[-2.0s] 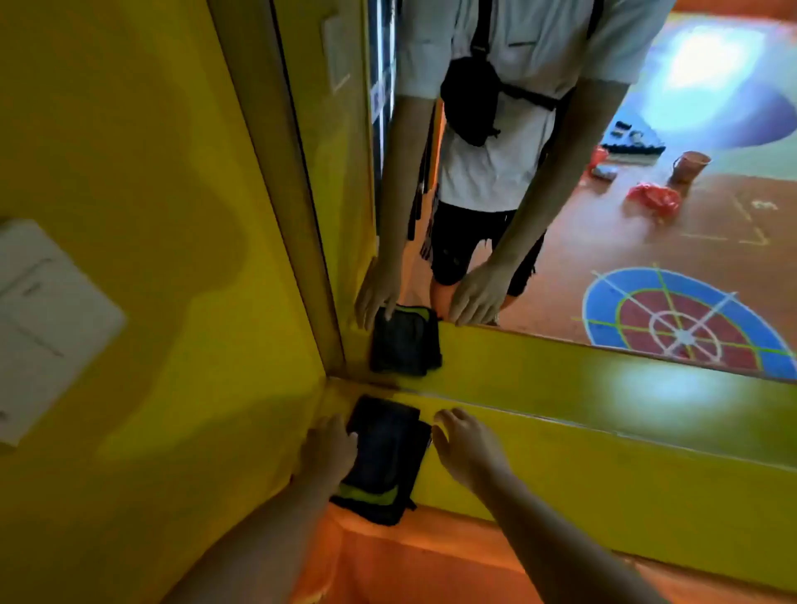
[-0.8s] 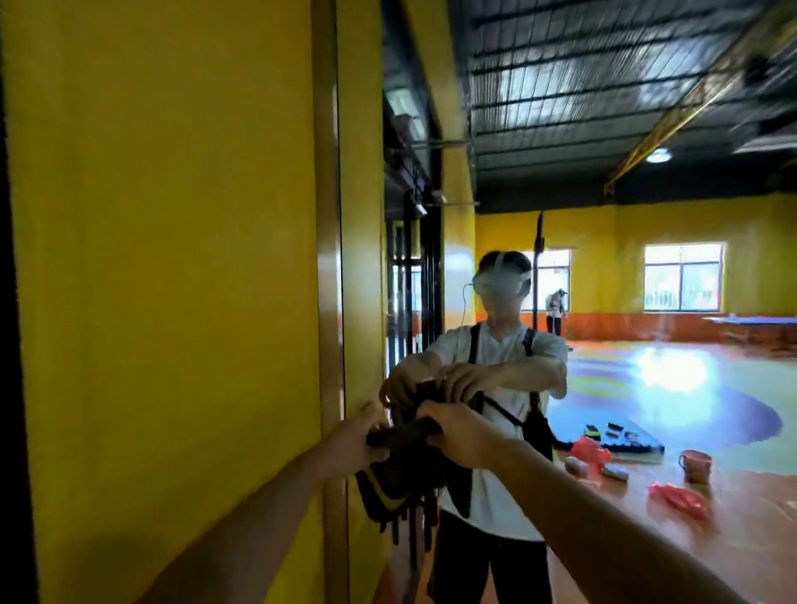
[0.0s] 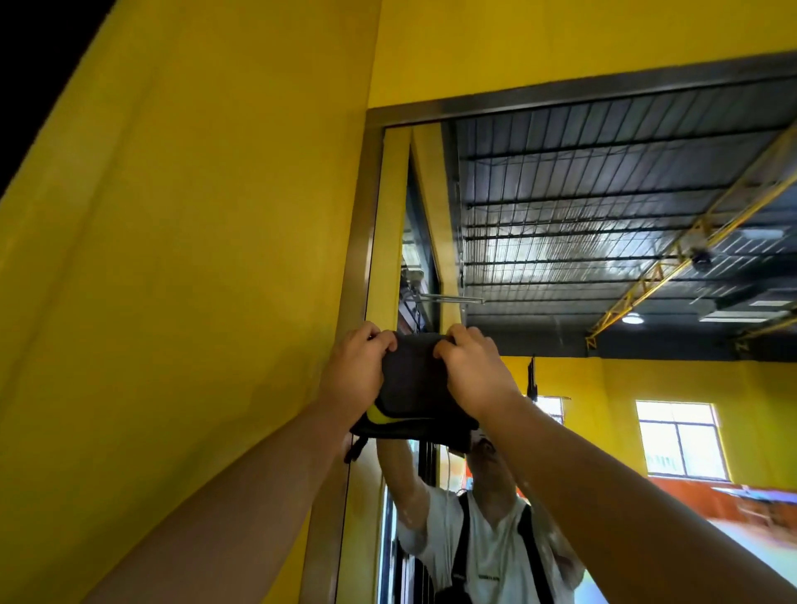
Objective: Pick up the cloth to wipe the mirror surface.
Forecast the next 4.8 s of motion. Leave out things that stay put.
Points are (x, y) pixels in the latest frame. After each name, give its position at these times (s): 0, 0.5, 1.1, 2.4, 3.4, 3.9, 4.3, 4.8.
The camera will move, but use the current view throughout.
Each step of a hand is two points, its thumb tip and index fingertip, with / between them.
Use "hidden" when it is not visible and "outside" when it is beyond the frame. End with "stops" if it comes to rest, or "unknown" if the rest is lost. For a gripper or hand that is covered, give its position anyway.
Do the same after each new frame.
dark gray and yellow cloth: (413, 386) (417, 379) (410, 462) outside outside outside outside outside
left hand: (372, 359)/(390, 351) (407, 367)/(404, 334) (398, 450)/(396, 413) outside outside outside outside outside
right hand: (455, 365)/(438, 343) (419, 372)/(417, 337) (416, 461)/(417, 419) outside outside outside outside outside

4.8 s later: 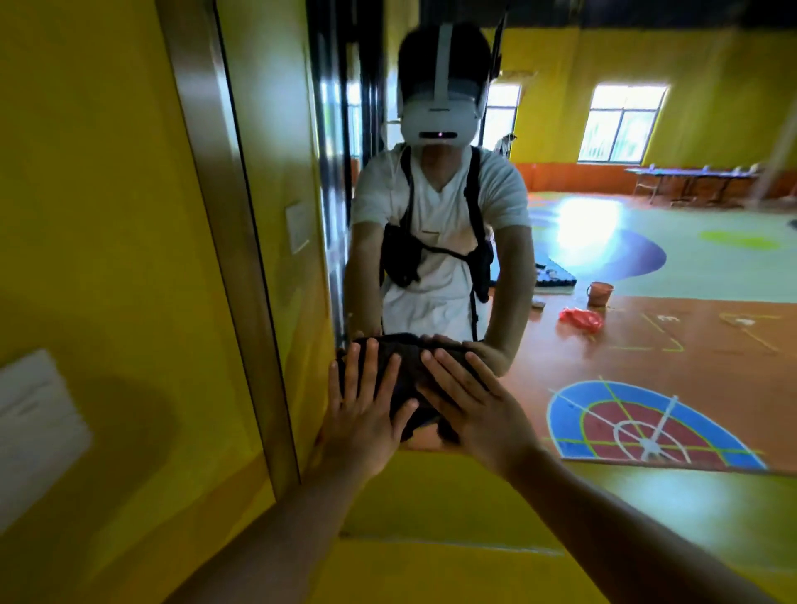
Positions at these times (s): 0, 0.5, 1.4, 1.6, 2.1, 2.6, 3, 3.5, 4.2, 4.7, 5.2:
dark gray and yellow cloth: (408, 384) (439, 189) outside outside outside outside (568, 128) (514, 332) (465, 510) (521, 520) (593, 363)
left hand: (409, 397)/(388, 351) (434, 199)/(412, 134) outside outside outside outside (555, 132)/(545, 64) (499, 352)/(498, 302) (451, 531)/(456, 499) (512, 547)/(510, 505) (590, 391)/(578, 328)
right hand: (438, 408)/(425, 367) (492, 211)/(454, 163) outside outside outside outside (585, 136)/(593, 76) (526, 353)/(520, 316) (490, 532)/(468, 513) (559, 540)/(534, 518) (639, 387)/(606, 361)

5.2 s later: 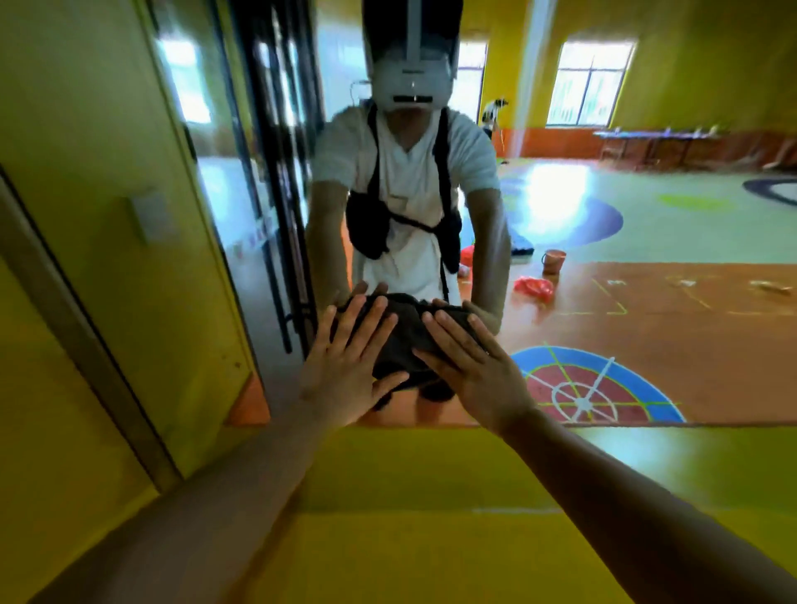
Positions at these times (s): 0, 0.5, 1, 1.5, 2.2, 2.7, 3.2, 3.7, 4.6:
dark gray and yellow cloth: (406, 341) (428, 66) outside outside outside (542, 64) (471, 352) (448, 471) (509, 444)
left hand: (403, 368)/(390, 309) (405, 82)/outside outside outside outside (530, 69)/outside (470, 374)/(463, 330) (439, 488)/(442, 461) (503, 466)/(495, 427)
right hand: (447, 362)/(420, 339) (488, 111)/(447, 43) outside outside outside (551, 93)/(563, 13) (481, 376)/(480, 341) (472, 487)/(454, 472) (544, 456)/(522, 439)

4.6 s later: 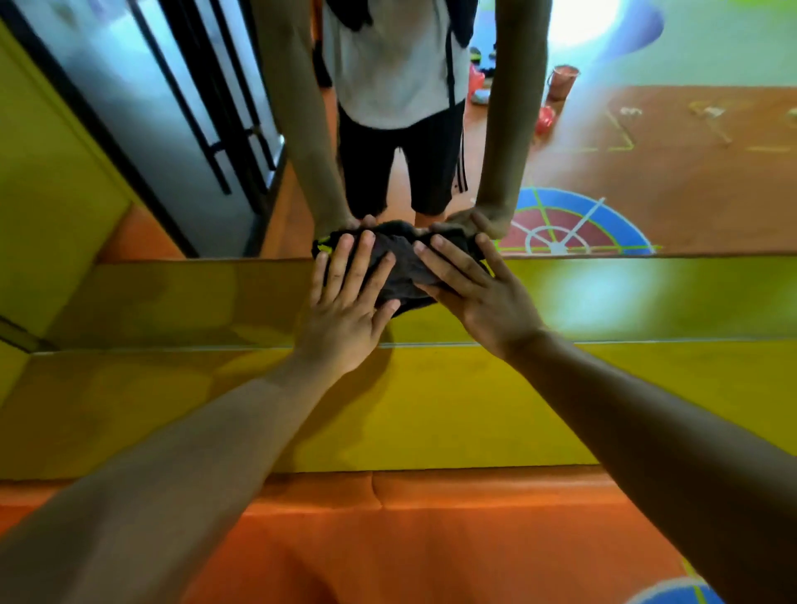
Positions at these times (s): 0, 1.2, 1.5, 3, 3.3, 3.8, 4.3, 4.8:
dark gray and yellow cloth: (402, 269) hidden hidden hidden outside (497, 226) (464, 324) (541, 312)

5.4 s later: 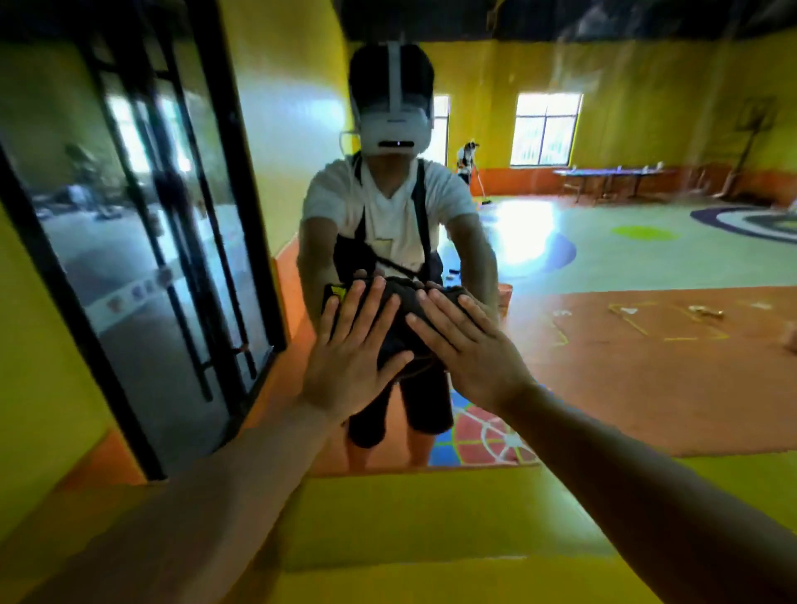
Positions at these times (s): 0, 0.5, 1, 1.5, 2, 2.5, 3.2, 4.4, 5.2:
dark gray and yellow cloth: (402, 324) (395, 101) outside outside outside (523, 136) (473, 437) (530, 505) (593, 189)
left hand: (404, 347)/(388, 291) (397, 102)/(377, 29) outside outside outside (514, 130)/(509, 71) (471, 455)/(466, 420) (528, 531)/(519, 490) (601, 203)/(580, 141)
right hand: (451, 347)/(416, 309) (454, 123)/(419, 46) outside outside outside (534, 138)/(547, 74) (479, 452)/(479, 418) (560, 514)/(535, 497) (633, 212)/(625, 153)

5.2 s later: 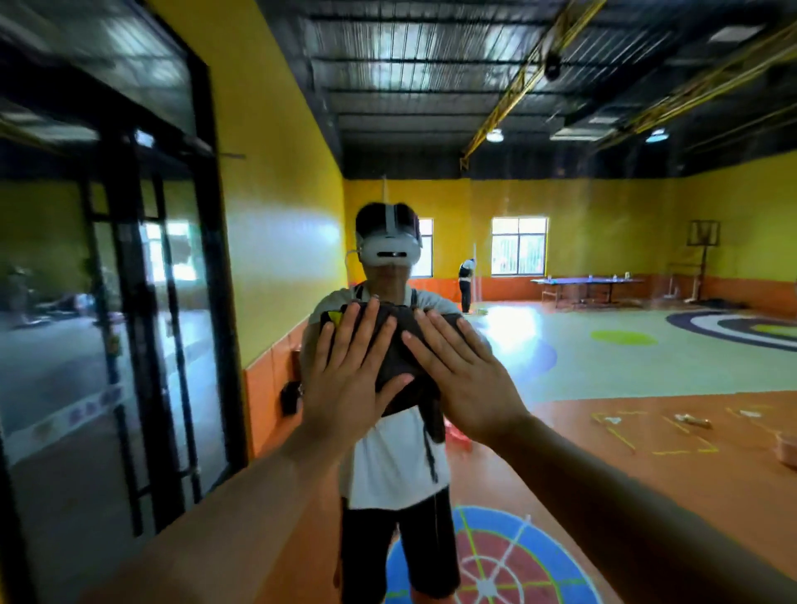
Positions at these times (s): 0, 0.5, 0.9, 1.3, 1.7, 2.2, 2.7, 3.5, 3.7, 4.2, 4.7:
dark gray and yellow cloth: (397, 356) (400, 167) (445, 84) (512, 115) (513, 232) (496, 420) outside outside outside (546, 504) (554, 291)
left hand: (405, 368)/(385, 316) (407, 170)/(387, 120) (452, 88)/(428, 33) (519, 124)/(501, 74) (512, 242)/(501, 196) (495, 436)/(488, 393) outside outside outside (545, 532)/(530, 478) (552, 298)/(546, 254)
right hand: (438, 374)/(414, 329) (431, 193)/(415, 126) (476, 116)/(460, 45) (539, 142)/(530, 82) (543, 243)/(531, 200) (524, 436)/(507, 397) outside outside outside (592, 515)/(554, 496) (593, 304)/(567, 270)

